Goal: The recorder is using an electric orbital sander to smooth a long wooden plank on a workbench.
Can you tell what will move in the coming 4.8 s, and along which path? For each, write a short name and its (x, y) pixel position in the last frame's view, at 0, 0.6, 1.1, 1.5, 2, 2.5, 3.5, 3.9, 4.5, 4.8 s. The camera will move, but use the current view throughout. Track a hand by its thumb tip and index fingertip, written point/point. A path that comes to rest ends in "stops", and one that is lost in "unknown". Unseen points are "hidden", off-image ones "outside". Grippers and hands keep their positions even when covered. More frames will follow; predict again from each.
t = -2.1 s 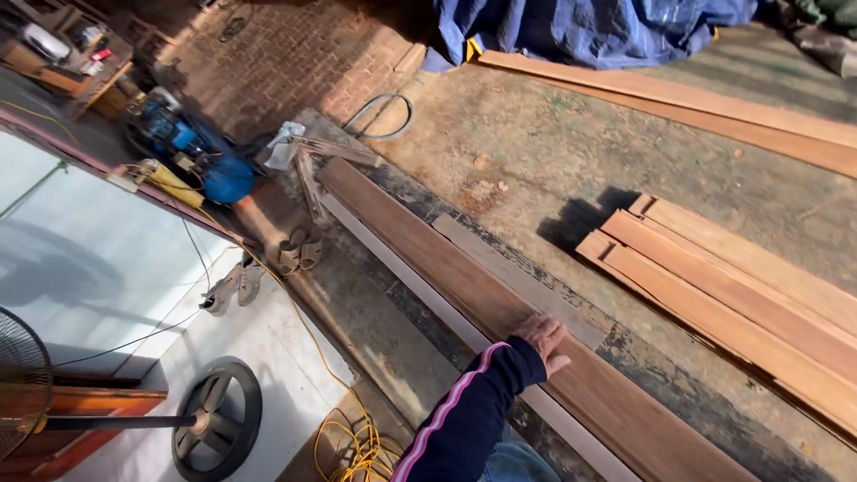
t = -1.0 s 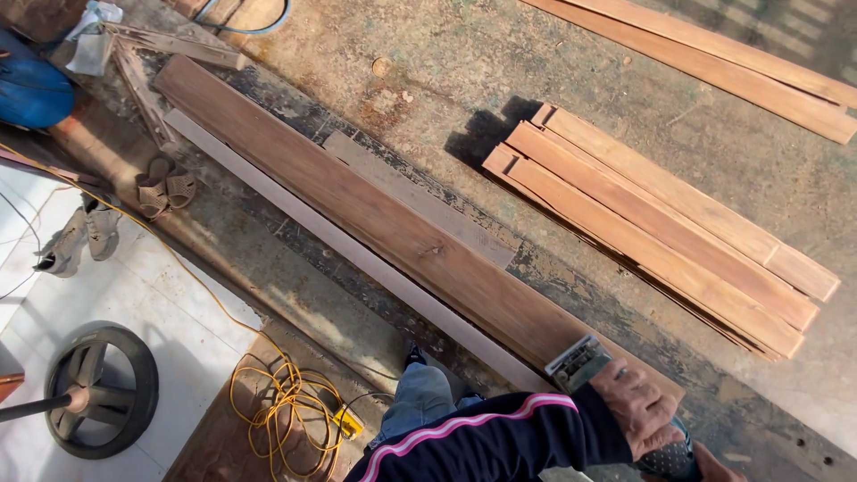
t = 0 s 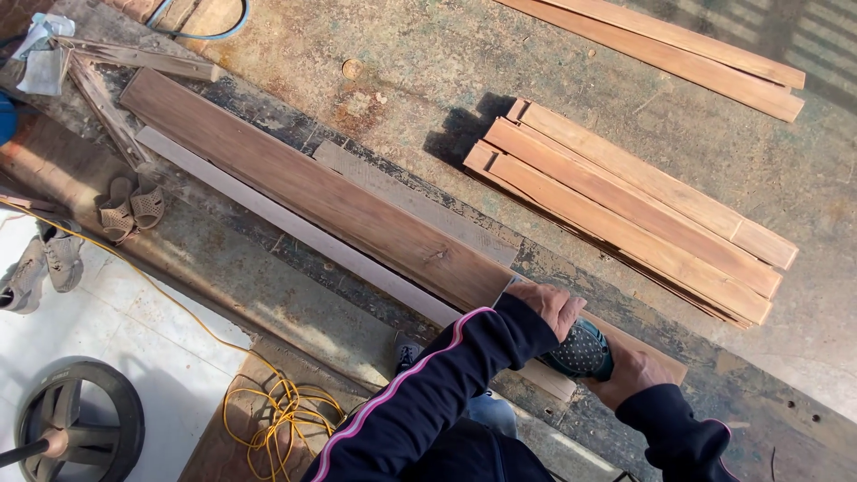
teal and black electric orbital sander: (573, 345) (519, 311) (474, 287) (442, 266) (395, 239) (365, 219) (579, 317) (736, 381) (663, 354) (623, 333)
left hand: (584, 301)/(562, 309) (522, 264)/(506, 271) (471, 238)/(457, 247) (440, 219)/(430, 230) (391, 189)/(383, 204) (355, 168)/(352, 184) (583, 274)/(567, 278) (756, 337)/(725, 333) (674, 302)/(652, 301) (624, 278)/(602, 281)
right hand: (582, 383)/(595, 347) (531, 345)/(542, 312) (487, 318)/(498, 286) (454, 300)/(466, 269) (406, 272)/(422, 239) (380, 253)/(397, 227) (579, 351)/(603, 326) (734, 421)/(751, 394) (671, 392)/(682, 362) (628, 369)/(641, 340)

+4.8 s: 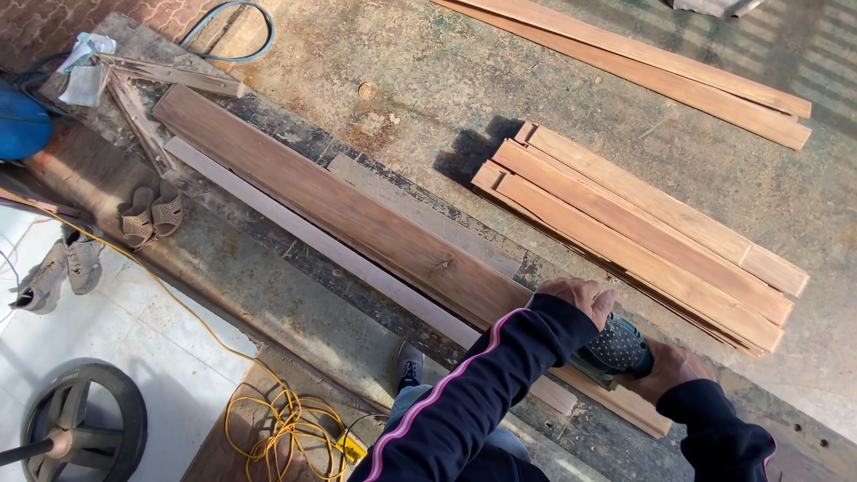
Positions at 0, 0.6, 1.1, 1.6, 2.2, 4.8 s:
teal and black electric orbital sander: (613, 347) (519, 299) (459, 270) (388, 241) (332, 198) (232, 112)
left hand: (616, 294)/(595, 296) (514, 242)/(499, 256) (448, 214)/(436, 231) (375, 184)/(369, 203) (313, 141)/(309, 162) outside
right hand: (617, 383)/(631, 356) (529, 333)/(545, 309) (472, 303)/(489, 282) (400, 274)/(420, 254) (344, 231)/(366, 214) (235, 137)/(257, 125)

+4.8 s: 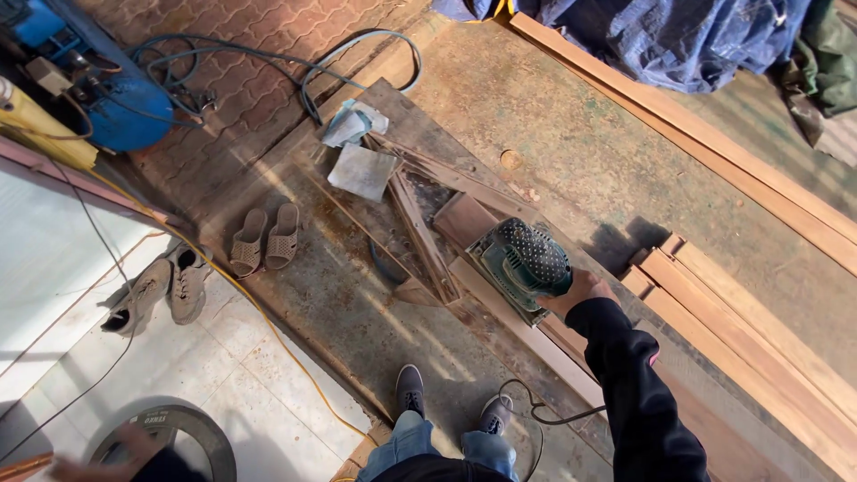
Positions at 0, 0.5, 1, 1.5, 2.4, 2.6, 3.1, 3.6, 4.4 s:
teal and black electric orbital sander: (526, 262) (656, 383) outside (774, 475) (648, 384) (626, 369) (570, 317) (511, 265) (458, 206)
left hand: (160, 431)/(94, 442) (658, 341)/(641, 309) outside/(815, 474) (806, 449)/(763, 428) (672, 346)/(638, 342) (649, 328)/(618, 326) (585, 275)/(561, 276) (525, 226)/(505, 230) (466, 163)/(457, 166)
right hand: (541, 303)/(557, 287) (652, 421)/(669, 401) outside outside/(774, 459) (647, 424)/(658, 396) (628, 406)/(642, 386) (569, 351)/(584, 318) (515, 299)/(529, 277) (481, 231)/(488, 227)

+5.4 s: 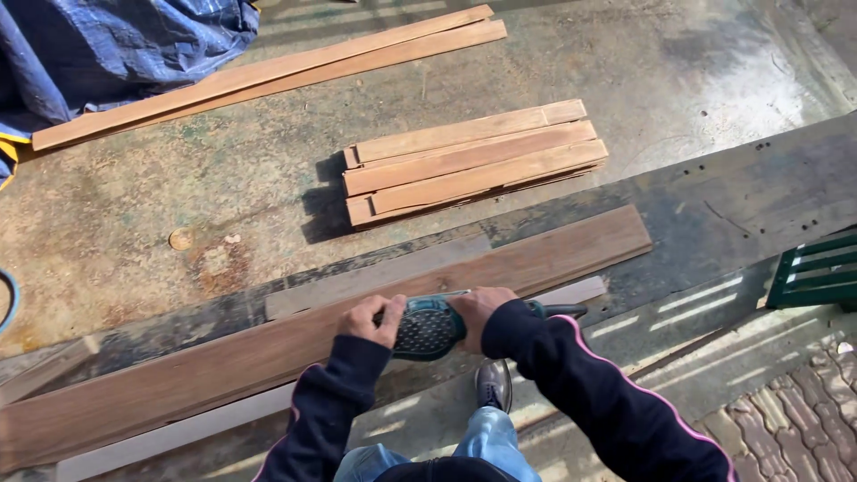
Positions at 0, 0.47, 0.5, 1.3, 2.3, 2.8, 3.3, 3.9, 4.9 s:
teal and black electric orbital sander: (426, 328) (667, 220) (672, 216) (678, 214) (613, 235) (583, 244) (552, 258) (493, 278) (622, 241)
left hand: (401, 299)/(395, 309) (651, 199)/(630, 213) (657, 195)/(635, 209) (669, 187)/(645, 208) (590, 264)/(581, 226) (563, 272)/(555, 236) (531, 292)/(521, 251) (470, 313)/(462, 272) (591, 264)/(589, 232)
right hand: (461, 343)/(456, 318) (687, 240)/(677, 214) (691, 236)/(681, 210) (699, 232)/(675, 208) (646, 241)/(631, 223) (616, 247)/(601, 232) (588, 259)/(571, 246) (531, 279)/(516, 266) (652, 249)/(639, 232)

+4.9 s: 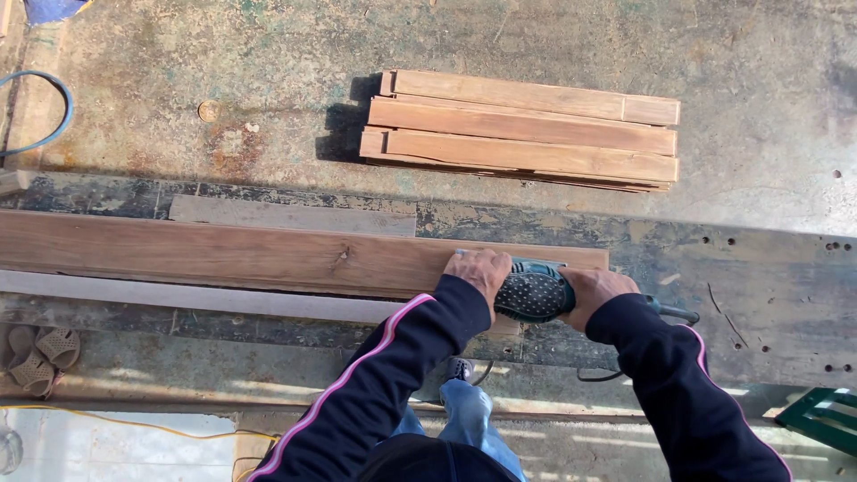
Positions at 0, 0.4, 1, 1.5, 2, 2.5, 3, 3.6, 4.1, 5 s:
teal and black electric orbital sander: (532, 292) (634, 320) (579, 308) (512, 305) (437, 297) (556, 308) (618, 308) (527, 308) (424, 300) (323, 287)
left hand: (488, 301)/(500, 267) (600, 304)/(600, 294) (540, 296)/(543, 279) (469, 313)/(478, 282) (392, 312)/(404, 272) (518, 292)/(520, 279) (581, 288)/(580, 279) (492, 297)/(496, 278) (384, 310)/(393, 273) (291, 301)/(297, 263)
right hand: (558, 315)/(559, 290) (663, 349)/(652, 309) (605, 336)/(595, 298) (542, 330)/(539, 298) (463, 319)/(461, 292) (582, 336)/(577, 301) (649, 337)/(641, 296) (554, 333)/(546, 289) (451, 325)/(448, 288) (361, 300)/(361, 279)

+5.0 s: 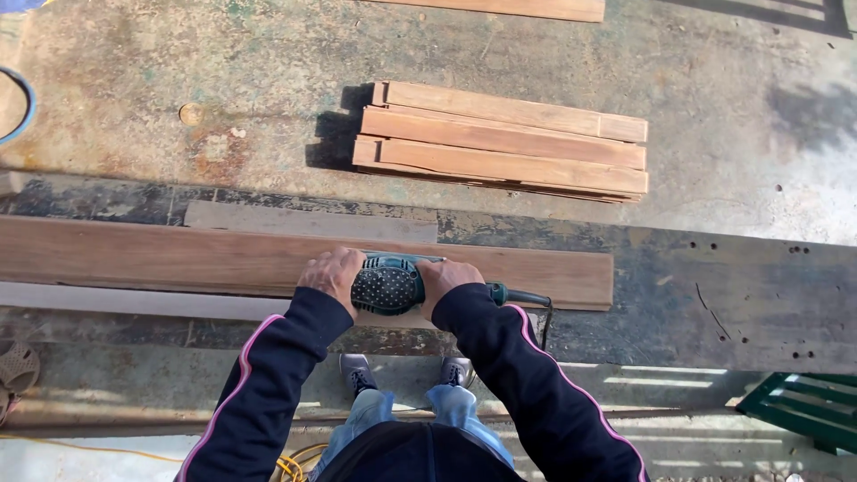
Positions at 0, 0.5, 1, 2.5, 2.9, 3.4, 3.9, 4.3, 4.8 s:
teal and black electric orbital sander: (387, 285) (522, 289) (652, 290) (609, 266) (588, 271) (513, 269) (463, 266) (417, 262) (365, 255)
left hand: (351, 300)/(360, 261) (480, 296)/(493, 265) (617, 280)/(625, 262) (576, 251)/(581, 245) (550, 283)/(558, 247) (472, 274)/(479, 242) (423, 259)/(432, 233) (380, 252)/(390, 230) (326, 243)/(334, 224)
right hand: (428, 298)/(425, 277) (556, 310)/(547, 288) (672, 316)/(666, 285) (629, 290)/(623, 259) (610, 294)/(605, 266) (539, 291)/(533, 262) (488, 291)/(487, 263) (438, 288)/(439, 259) (387, 282)/(383, 250)

